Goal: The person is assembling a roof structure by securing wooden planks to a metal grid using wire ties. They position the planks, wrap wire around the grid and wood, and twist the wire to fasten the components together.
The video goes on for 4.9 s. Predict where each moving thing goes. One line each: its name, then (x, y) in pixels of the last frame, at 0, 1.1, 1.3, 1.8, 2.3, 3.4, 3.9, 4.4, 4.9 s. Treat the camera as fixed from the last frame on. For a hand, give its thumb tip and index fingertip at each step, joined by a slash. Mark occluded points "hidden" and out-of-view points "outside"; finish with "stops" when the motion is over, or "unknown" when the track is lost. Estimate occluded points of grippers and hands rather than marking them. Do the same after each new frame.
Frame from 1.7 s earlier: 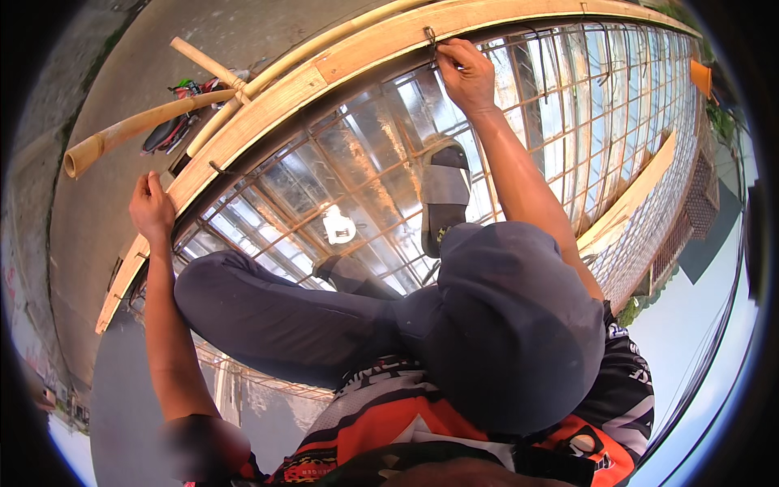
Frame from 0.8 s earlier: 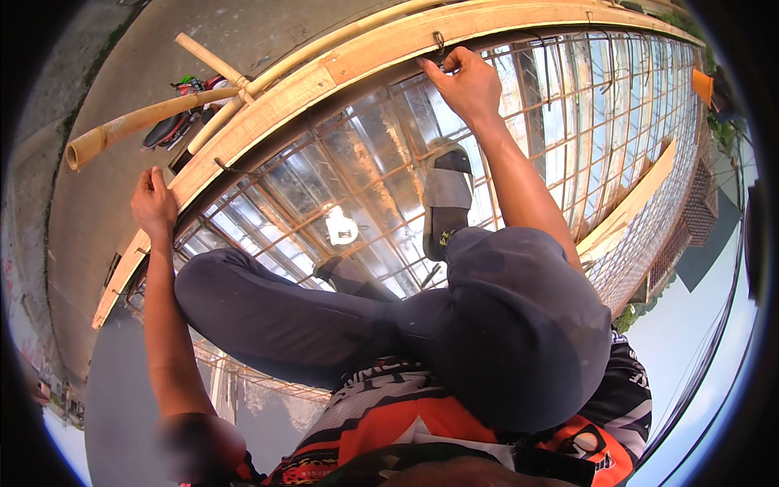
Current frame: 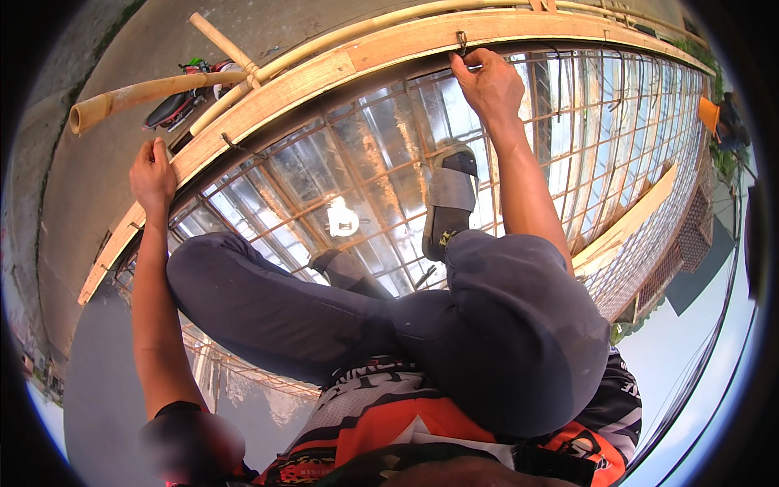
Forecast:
thin metal tie wire: (463, 46) (457, 47) (457, 47) (475, 42) (484, 48) (447, 46) (447, 45) stops
left hand: (159, 138)/(160, 144) (156, 141)/(158, 147) (155, 140)/(157, 147) (169, 139)/(171, 146) (165, 130)/(165, 137) (435, 73)/(415, 63) (455, 69)/(457, 72) (449, 68)/(438, 61) (437, 51)/(438, 52)
right hand: (455, 57)/(468, 61) (444, 63)/(453, 55) (453, 59)/(457, 63) (468, 51)/(471, 56) (474, 58)/(475, 62) (453, 74)/(458, 57) (454, 58)/(451, 56) (458, 60)/(458, 56) (457, 58)/(454, 47)

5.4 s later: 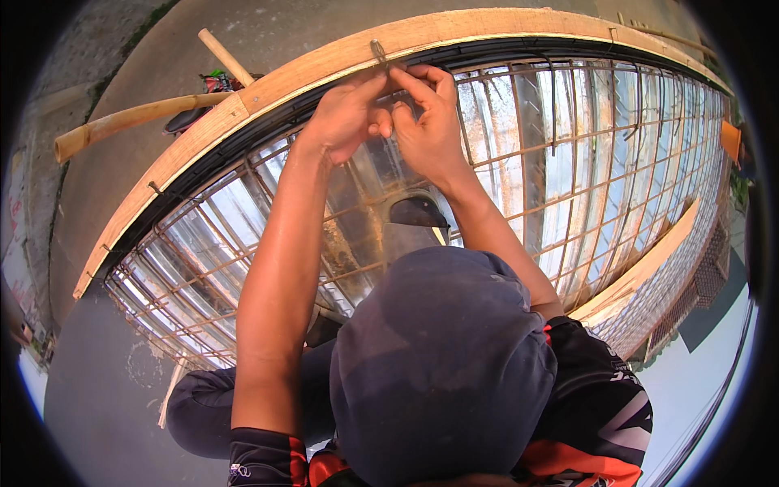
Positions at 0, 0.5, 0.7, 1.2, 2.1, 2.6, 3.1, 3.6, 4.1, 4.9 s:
thin metal tie wire: (383, 61) (383, 63) (382, 61) (379, 66) (385, 47) (390, 34) (477, 167) (319, 117) (309, 101) (397, 95)
left hand: (380, 75)/(398, 75) (396, 96)/(404, 96) (414, 101)/(411, 97) (372, 78)/(387, 85) (345, 92)/(360, 94) (382, 95)/(390, 96) (385, 147)/(375, 133) (366, 98)/(363, 104) (373, 67)/(381, 71) (402, 102)/(412, 112)
right hand: (403, 105)/(392, 76) (384, 90)/(383, 81) (399, 76)/(401, 69) (402, 96)/(381, 79) (362, 82)/(365, 77) outside (468, 189)/(461, 179) (405, 153)/(398, 129) (400, 82)/(386, 73) (403, 97)/(407, 87)

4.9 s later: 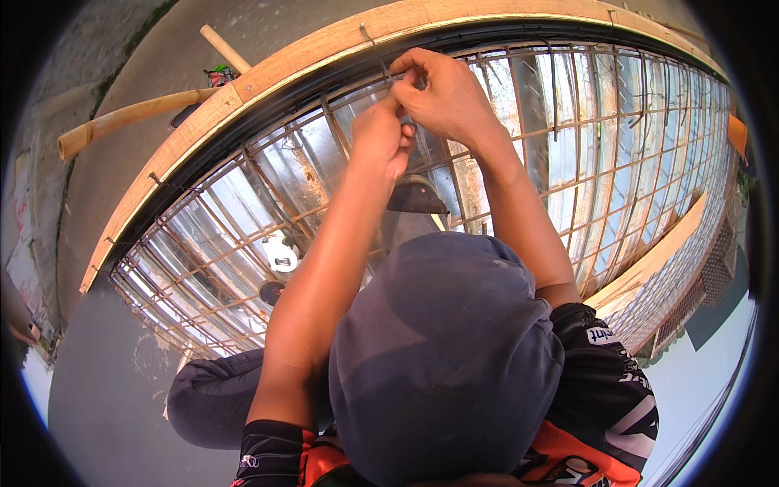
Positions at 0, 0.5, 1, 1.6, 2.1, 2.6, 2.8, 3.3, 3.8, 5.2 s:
thin metal tie wire: (392, 80) (436, 136) (409, 76) (392, 81) (380, 81) (379, 81) (387, 86) (387, 83) (393, 77) (399, 86)
left hand: (398, 88)/(409, 98) (406, 97)/(409, 101) (394, 100)/(393, 110) (389, 100)/(401, 104) (371, 99)/(381, 97) (373, 110)/(377, 102) (379, 96)/(385, 90) (386, 101)/(390, 93) (400, 101)/(398, 94) (407, 95)/(414, 103)
right hand: (397, 82)/(402, 72) (441, 138)/(443, 145) (457, 79)/(441, 61) (405, 78)/(397, 66) (403, 83)/(390, 72) (397, 78)/(386, 64) (398, 82)/(388, 69) (397, 73)/(393, 60) (407, 79)/(412, 76) (418, 87)/(412, 101)

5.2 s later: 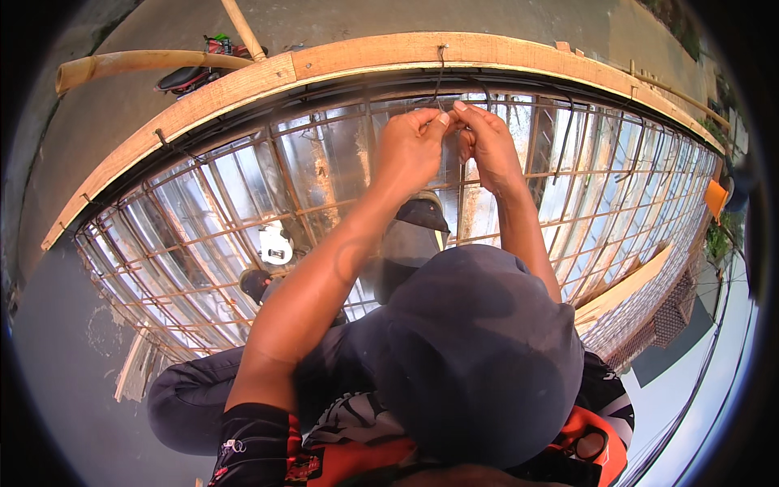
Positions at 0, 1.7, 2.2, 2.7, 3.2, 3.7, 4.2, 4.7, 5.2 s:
thin metal tie wire: (443, 107) (441, 73) (441, 73) (441, 73) (441, 73) (441, 73) hidden hidden hidden
left hand: (445, 117)/(446, 124) (428, 73)/(406, 24) (315, 42)/(284, 25) (274, 37)/(258, 38) (162, 132)/(150, 141) (164, 169)/(167, 168) (61, 199)/(56, 198) (95, 243)/(96, 249) (101, 229)/(102, 237)
right hand: (456, 112)/(445, 123) (406, 206)/(439, 205) (502, 123)/(482, 85) (489, 16)/(486, 30) outside (474, 189)/(476, 173) (107, 186)/(89, 162) (109, 164)/(129, 139) (114, 164)/(133, 142)

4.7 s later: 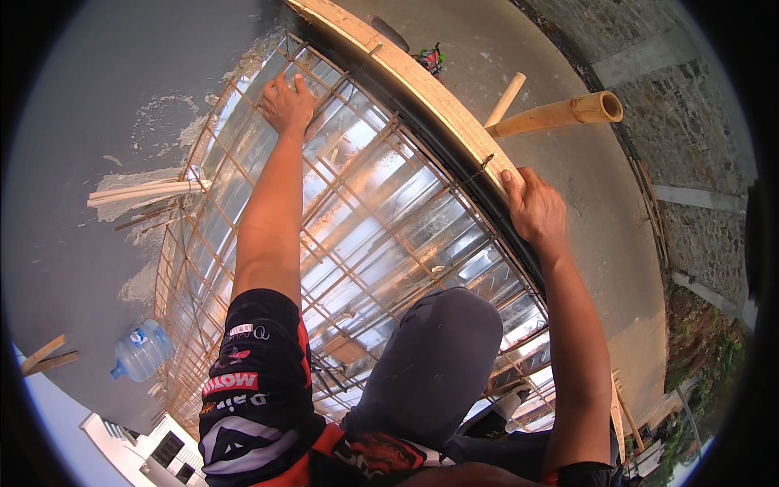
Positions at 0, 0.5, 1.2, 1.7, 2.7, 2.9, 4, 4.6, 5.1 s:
long wooden plank: (378, 62) (378, 62) (378, 62) (354, 16) (351, 11) outside hidden (652, 413) (648, 288)
left hand: (300, 76)/(282, 74) (324, 84)/(303, 80) (337, 98)/(310, 89) (345, 100)/(317, 89) (343, 105)/(314, 91) (341, 103)/(311, 88) (435, 94)/(388, 58) (637, 327)/(664, 319) (630, 407)/(656, 394)
right hand: (508, 174)/(519, 181) (512, 185)/(520, 192) (384, 32)/(396, 29) (378, 40)/(376, 26) (379, 30)/(383, 28) outside unknown

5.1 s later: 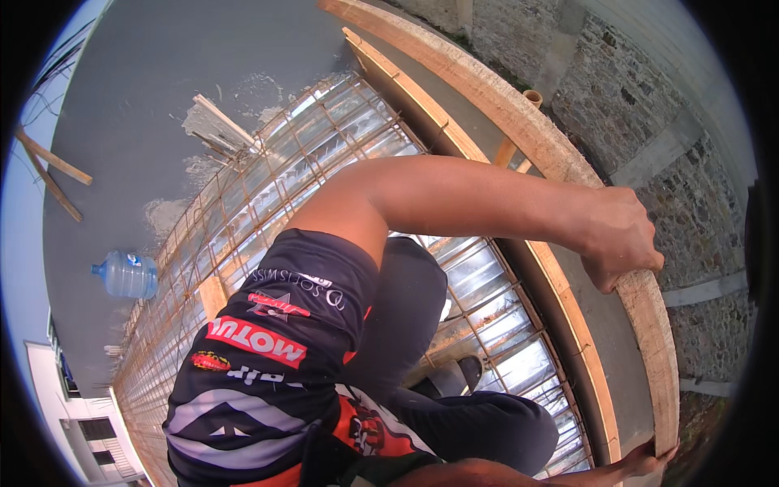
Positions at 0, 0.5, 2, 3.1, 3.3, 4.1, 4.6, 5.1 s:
long wooden plank: (554, 152) (380, 228) (304, 143) (304, 143) (304, 143) (298, 166) (296, 174) (276, 192)
left hand: (604, 280)/(633, 261) (373, 261)/(389, 222) (360, 194)/(363, 179) (413, 147)/(412, 143) (415, 149)/(414, 143) (413, 104)/(416, 93) (308, 135)/(307, 121) (258, 232)/(237, 220)
right hand: (667, 433)/(681, 437) (606, 251)/(615, 235) (392, 243)/(379, 224) (404, 224)/(382, 234) (401, 247)/(385, 253) (484, 270)/(477, 259) (470, 268)/(464, 261) (520, 296)/(521, 291)

